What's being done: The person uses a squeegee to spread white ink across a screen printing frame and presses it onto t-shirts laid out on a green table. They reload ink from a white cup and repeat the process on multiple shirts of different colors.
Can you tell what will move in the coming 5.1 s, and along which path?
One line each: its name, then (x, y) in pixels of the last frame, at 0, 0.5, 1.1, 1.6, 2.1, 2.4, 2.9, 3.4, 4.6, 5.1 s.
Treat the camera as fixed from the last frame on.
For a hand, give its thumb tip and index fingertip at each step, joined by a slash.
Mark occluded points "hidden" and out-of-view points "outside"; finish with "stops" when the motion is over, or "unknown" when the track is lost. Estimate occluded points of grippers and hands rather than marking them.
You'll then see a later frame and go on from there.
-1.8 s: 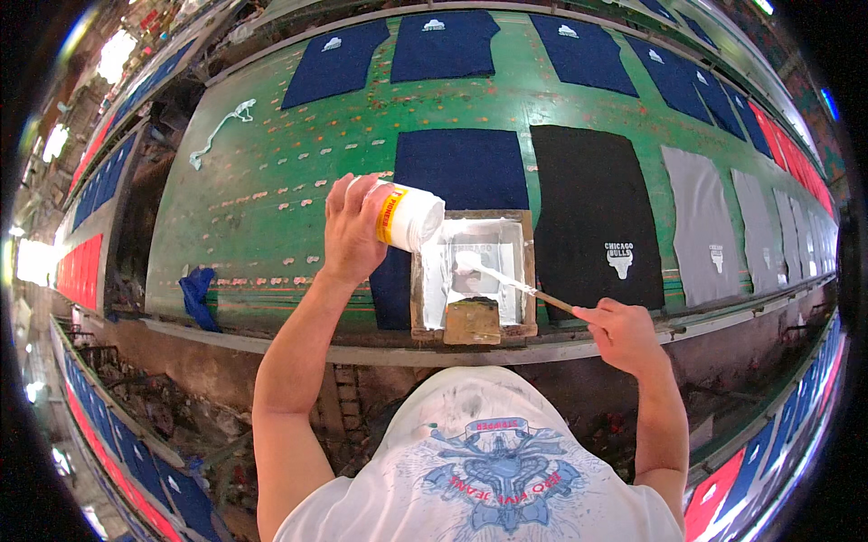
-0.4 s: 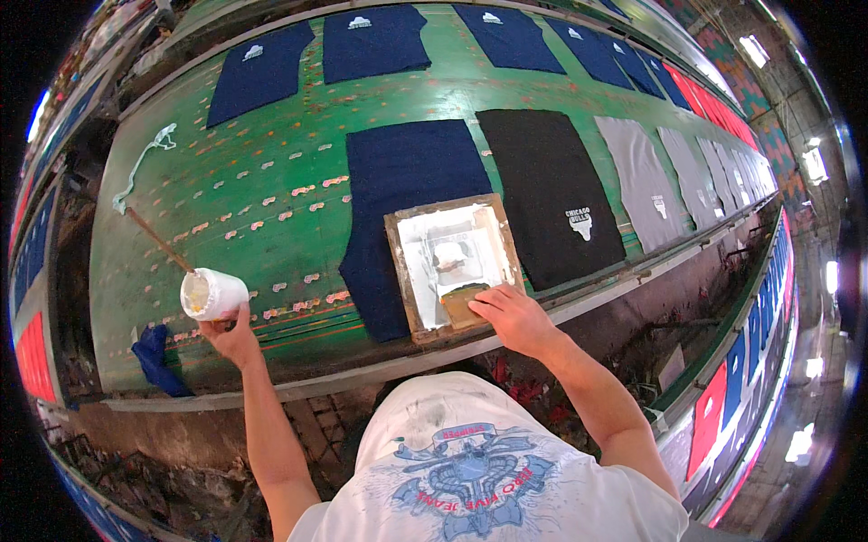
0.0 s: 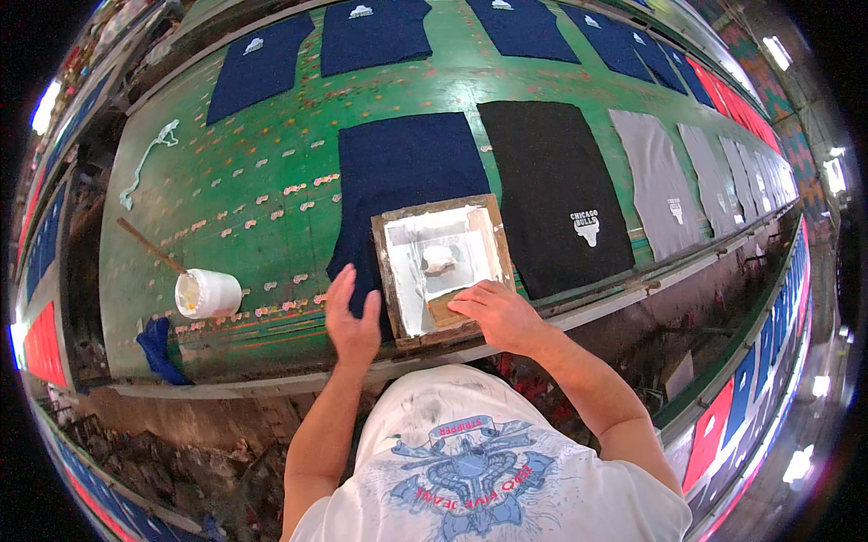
wooden squeegee: (454, 308) (449, 282) (446, 268) (446, 222) (445, 271) (451, 311) (457, 323) (457, 323) (515, 303) (587, 290)
wooden screen printing frame: (445, 268) (442, 269) (446, 270) (445, 269) (443, 270) (442, 270) (439, 273) (443, 270) (508, 239) (579, 235)
left hand: (371, 296)/(351, 272) (396, 292)/(376, 262) (399, 290)/(378, 261) (400, 289)/(379, 260) (398, 292)/(378, 263) (394, 292)/(375, 263) (386, 301)/(369, 271) (393, 305)/(380, 276) (448, 282)/(435, 252) (542, 270)/(542, 251)
right hand: (477, 317)/(454, 304) (472, 294)/(449, 284) (467, 277)/(445, 269) (465, 229)/(446, 219) (467, 275)/(441, 266) (473, 320)/(448, 310) (458, 263)/(448, 229) (410, 188)/(406, 177) (575, 288)/(573, 258) (625, 281)/(623, 254)

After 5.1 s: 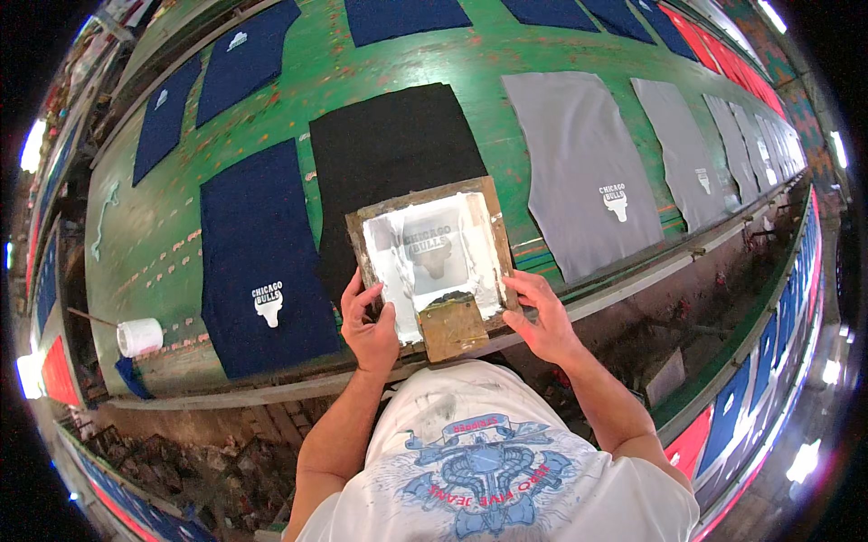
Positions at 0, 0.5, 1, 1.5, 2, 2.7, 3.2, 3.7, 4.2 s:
wooden squeegee: (452, 327) (451, 322) (451, 309) (433, 219) (453, 313) (440, 289) (454, 325) (462, 321) (462, 325)
left hand: (388, 305)/(380, 286) (390, 301)/(382, 288) (398, 295)/(392, 285) (398, 296)/(395, 291) (387, 300)/(384, 299) (389, 302)/(388, 301) (391, 302)/(389, 298) (398, 303)/(395, 300) (397, 307)/(393, 308)
right hand: (505, 316)/(505, 280) (505, 311)/(508, 275) (477, 322)/(453, 308) (454, 225)/(432, 215) (478, 315)/(451, 312) (467, 300)/(440, 292) (461, 314)/(439, 291) (394, 182)/(396, 173) (381, 174)/(388, 177)

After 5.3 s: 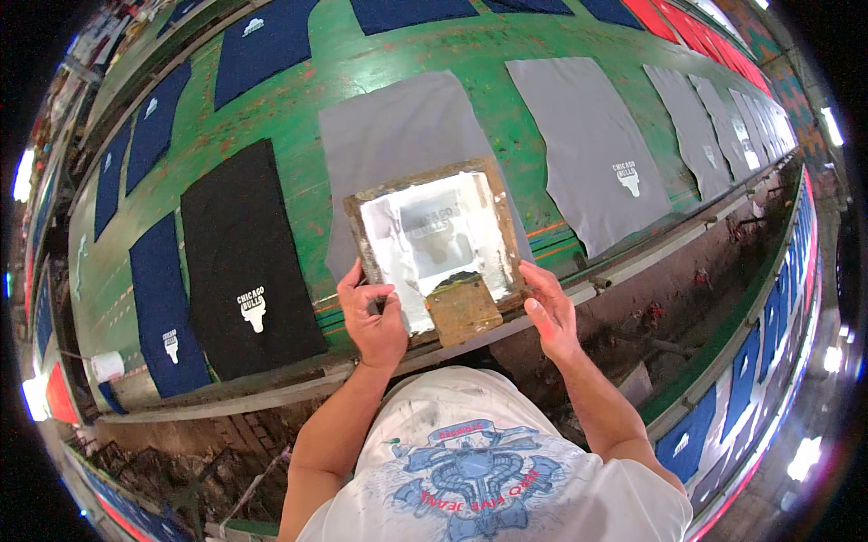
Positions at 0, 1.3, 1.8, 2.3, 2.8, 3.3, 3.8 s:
wooden squeegee: (462, 309) (469, 270) (441, 245) (442, 251) (453, 276) (469, 307) (469, 307)
left hand: (388, 295)/(385, 290) (408, 282)/(406, 282) (397, 290)/(393, 289) (393, 291)/(389, 290) (399, 289)/(397, 288) (400, 292)/(374, 262) (408, 295)/(386, 268)
right hand: (523, 303)/(521, 269) (492, 271)/(469, 263) (466, 253)/(440, 244) (469, 246)/(442, 243) (476, 287)/(448, 278) (453, 271)/(434, 243) (398, 189)/(397, 169)

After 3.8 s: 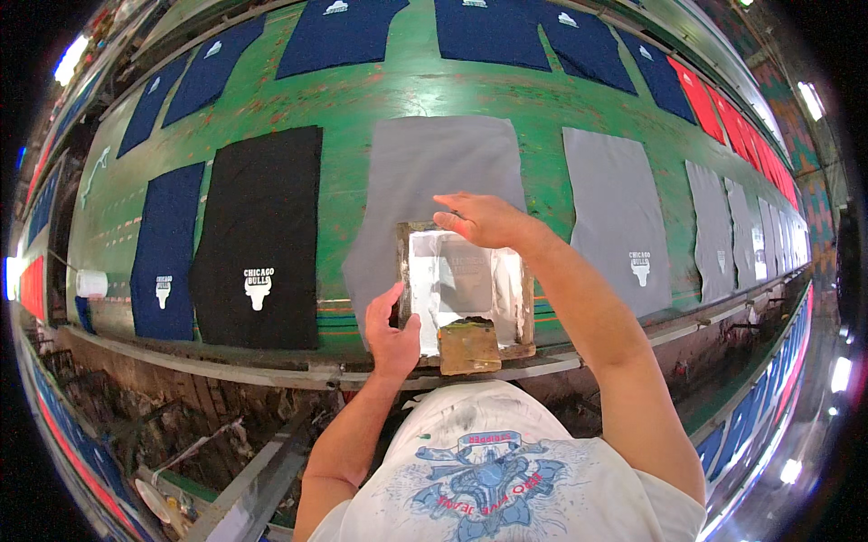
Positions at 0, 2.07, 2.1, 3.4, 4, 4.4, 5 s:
wooden squeegee: (468, 347) (619, 325) (619, 326) (634, 297) (618, 247) (616, 242) (626, 315)
wooden screen printing frame: (464, 289) (627, 279) (626, 279) (622, 275) (613, 272) (610, 273) (623, 275)
left hand: (412, 319)/(400, 288) (593, 305)/(595, 302) (592, 304)/(595, 302) (589, 298)/(594, 297) (580, 302)/(583, 301) (579, 304)/(582, 304) (593, 298)/(588, 274)
right hand: (435, 220)/(438, 198) (661, 315)/(656, 294) (661, 315)/(656, 294) (657, 301)/(646, 291) (641, 256)/(630, 245) (641, 252)/(630, 239) (651, 318)/(642, 308)

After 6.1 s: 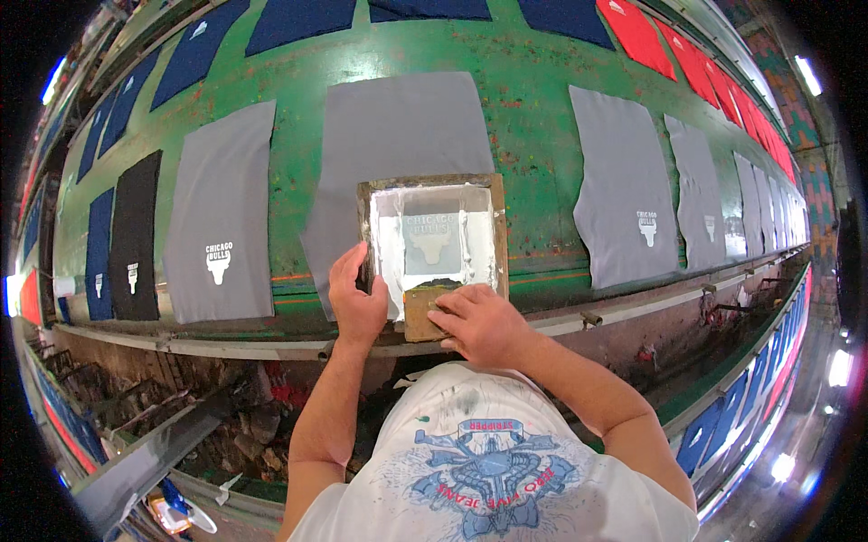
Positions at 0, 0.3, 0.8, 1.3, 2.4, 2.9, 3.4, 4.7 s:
wooden squeegee: (433, 312) (437, 312) (440, 314) (435, 314) (472, 286) (469, 274) (470, 273) (469, 213)
wooden screen printing frame: (433, 251) (435, 253) (435, 251) (430, 246) (470, 224) stops
left hand: (373, 276)/(363, 245) (377, 279)/(363, 247) (379, 283)/(369, 256) (369, 281)/(351, 259) (410, 259)/(413, 244) (409, 251)/(408, 239) (411, 251)/(411, 245) (408, 246)/(403, 222)
right hand: (450, 336)/(432, 310) (427, 199)/(426, 172) (403, 160)/(426, 177) (489, 171)/(494, 139) (548, 257)/(546, 239) (535, 260)/(541, 234) (537, 263)/(548, 236) (498, 234)/(472, 218)

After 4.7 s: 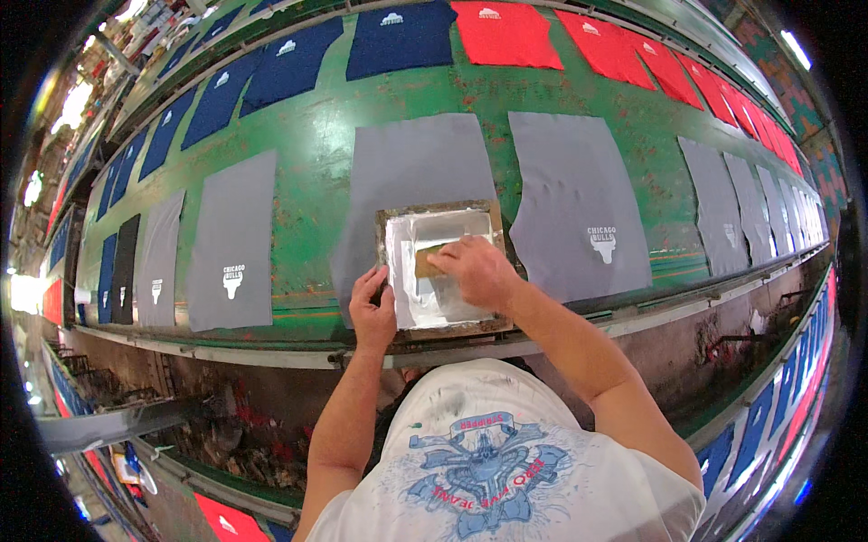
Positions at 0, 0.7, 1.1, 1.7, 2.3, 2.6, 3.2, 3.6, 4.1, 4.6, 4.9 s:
wooden squeegee: (439, 260) (441, 232) (444, 304) (447, 319) (447, 319) (447, 319) (450, 320) (562, 299) (608, 300) stops
wooden screen printing frame: (443, 270) (446, 270) (443, 270) (435, 275) (444, 273) (445, 273) (442, 259) (549, 244) (596, 253) (584, 257) (589, 255)
left hand: (387, 288)/(383, 268) (393, 289)/(387, 266) (392, 291)/(376, 259) (383, 294)/(369, 261) (393, 298)/(379, 267) (396, 300)/(386, 274) (388, 293)/(373, 271) (490, 272)/(485, 244) (547, 278)/(548, 267) stops
right hand: (463, 276)/(440, 263) (459, 244)/(433, 231) (460, 321)/(436, 303) (459, 267)/(452, 238) (426, 148)/(425, 169) (418, 145)/(425, 168) (527, 247)/(528, 222) (619, 289)/(607, 269) (656, 288)/(641, 272) (632, 301)/(638, 277) (623, 311)/(617, 289)

